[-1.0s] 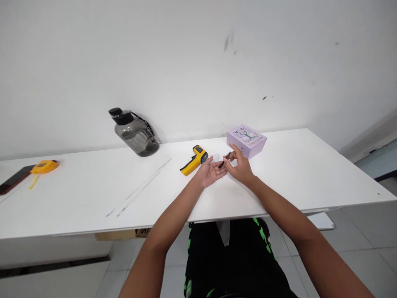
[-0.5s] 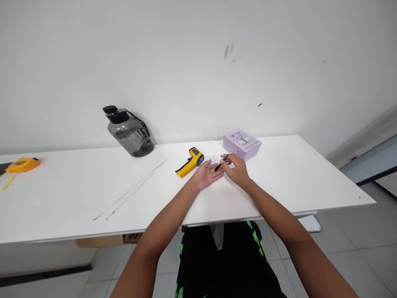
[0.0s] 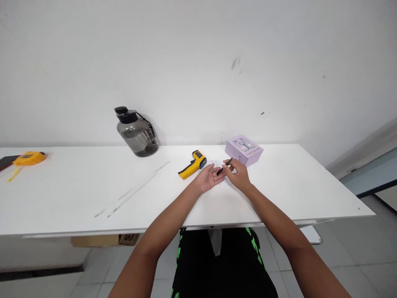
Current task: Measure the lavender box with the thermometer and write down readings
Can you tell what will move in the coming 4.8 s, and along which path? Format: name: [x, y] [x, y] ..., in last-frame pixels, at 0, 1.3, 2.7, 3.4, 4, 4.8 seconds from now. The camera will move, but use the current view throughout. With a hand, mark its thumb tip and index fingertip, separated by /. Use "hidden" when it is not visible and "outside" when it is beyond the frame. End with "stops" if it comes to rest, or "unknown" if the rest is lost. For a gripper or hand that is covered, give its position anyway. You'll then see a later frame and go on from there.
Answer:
yellow infrared thermometer: [194, 164] [197, 160] [204, 153] [207, 154] stops
lavender box: [244, 150] [244, 150] [236, 142] [231, 144] stops
black pen: [225, 167] [226, 165] [238, 178] stops
left hand: [214, 164]/[219, 166] [201, 162]/[195, 158] [210, 159]/[212, 154] [213, 162]/[215, 157] stops
right hand: [224, 165]/[223, 165] [224, 166]/[228, 168] [247, 147]/[236, 149] [244, 149]/[233, 148] [242, 150]/[230, 149] [242, 150]/[230, 150]

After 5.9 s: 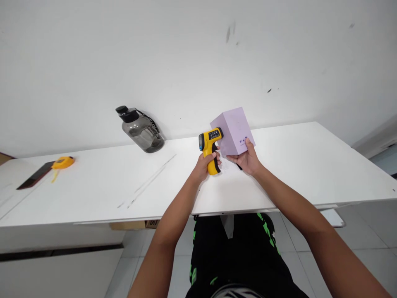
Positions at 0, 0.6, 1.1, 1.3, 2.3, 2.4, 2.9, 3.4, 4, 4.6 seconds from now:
left hand: [217, 153]/[218, 148] [218, 154]/[218, 149] [218, 155]/[218, 149] [218, 155]/[218, 149] [218, 155]/[218, 150] [218, 155]/[218, 150] [218, 155]/[218, 150] [218, 155]/[218, 150] [219, 156]/[220, 150] [215, 159]/[210, 154]
right hand: [246, 136]/[234, 137] [246, 136]/[233, 138] [246, 136]/[233, 138] [246, 136]/[233, 138] [246, 136]/[233, 139] [246, 137]/[232, 139] [246, 136]/[232, 139] [246, 137]/[232, 138] [251, 134]/[238, 134] [244, 139]/[255, 131]

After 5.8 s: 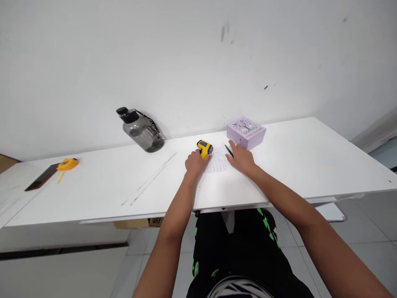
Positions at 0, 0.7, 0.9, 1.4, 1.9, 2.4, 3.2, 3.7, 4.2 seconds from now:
black pen: [230, 151] [234, 155] [232, 154] [238, 156] [231, 154] [231, 154] [227, 154] stops
right hand: [228, 153]/[230, 141] [224, 151]/[227, 153] [226, 150]/[225, 141] [224, 153]/[226, 160] [220, 156]/[231, 162] stops

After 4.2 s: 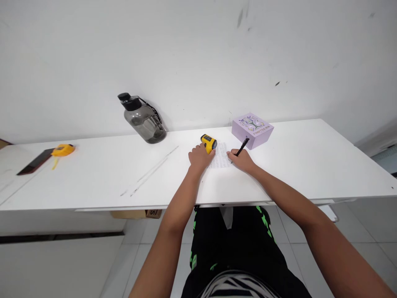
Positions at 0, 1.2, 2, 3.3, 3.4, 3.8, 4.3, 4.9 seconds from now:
yellow infrared thermometer: [208, 144] [207, 143] [209, 144] [213, 137] [214, 138] [214, 139] stops
lavender box: [252, 130] [252, 130] [253, 128] [247, 119] [242, 121] [239, 123] [236, 126] [236, 127]
black pen: [241, 149] [251, 147] [241, 162] stops
left hand: [214, 149]/[204, 148] [213, 148]/[205, 147] [216, 148]/[206, 146] [219, 140]/[215, 143] [219, 140]/[216, 144] [218, 139]/[217, 144] stops
right hand: [227, 152]/[236, 159] [234, 142]/[233, 150] [240, 143]/[240, 133] [262, 124]/[249, 125] [257, 126]/[245, 127] [251, 130]/[241, 128] [248, 132]/[239, 130] [247, 133]/[240, 130]

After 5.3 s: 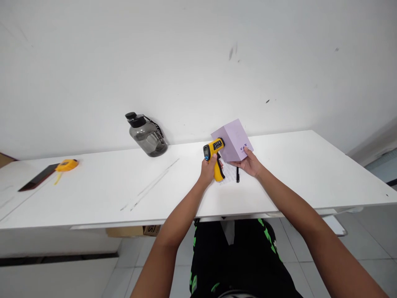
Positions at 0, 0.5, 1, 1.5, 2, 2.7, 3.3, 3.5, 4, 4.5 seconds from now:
lavender box: [233, 141] [232, 141] [232, 141] [233, 140] [232, 141] [233, 140] [241, 134] [242, 136] [253, 137] [252, 140]
right hand: [242, 145]/[235, 145] [242, 146]/[235, 145] [241, 146]/[235, 145] [242, 146]/[235, 145] [241, 146]/[235, 146] [242, 144]/[236, 145] [248, 141]/[245, 141] [246, 143]/[253, 141] [247, 147]/[263, 135] [246, 149]/[260, 136]

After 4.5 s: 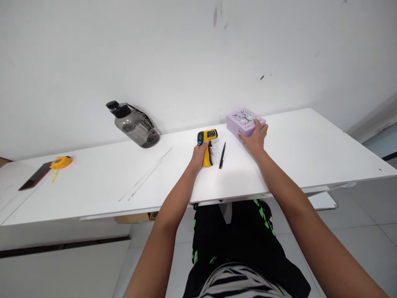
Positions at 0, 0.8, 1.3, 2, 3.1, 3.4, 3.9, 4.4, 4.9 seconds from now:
black pen: [223, 156] [215, 157] [210, 160] [230, 152] [221, 146] [217, 148] stops
right hand: [239, 134]/[254, 119] [223, 150]/[216, 152] [222, 153]/[221, 153] [225, 144]/[228, 151] [222, 150]/[230, 155] stops

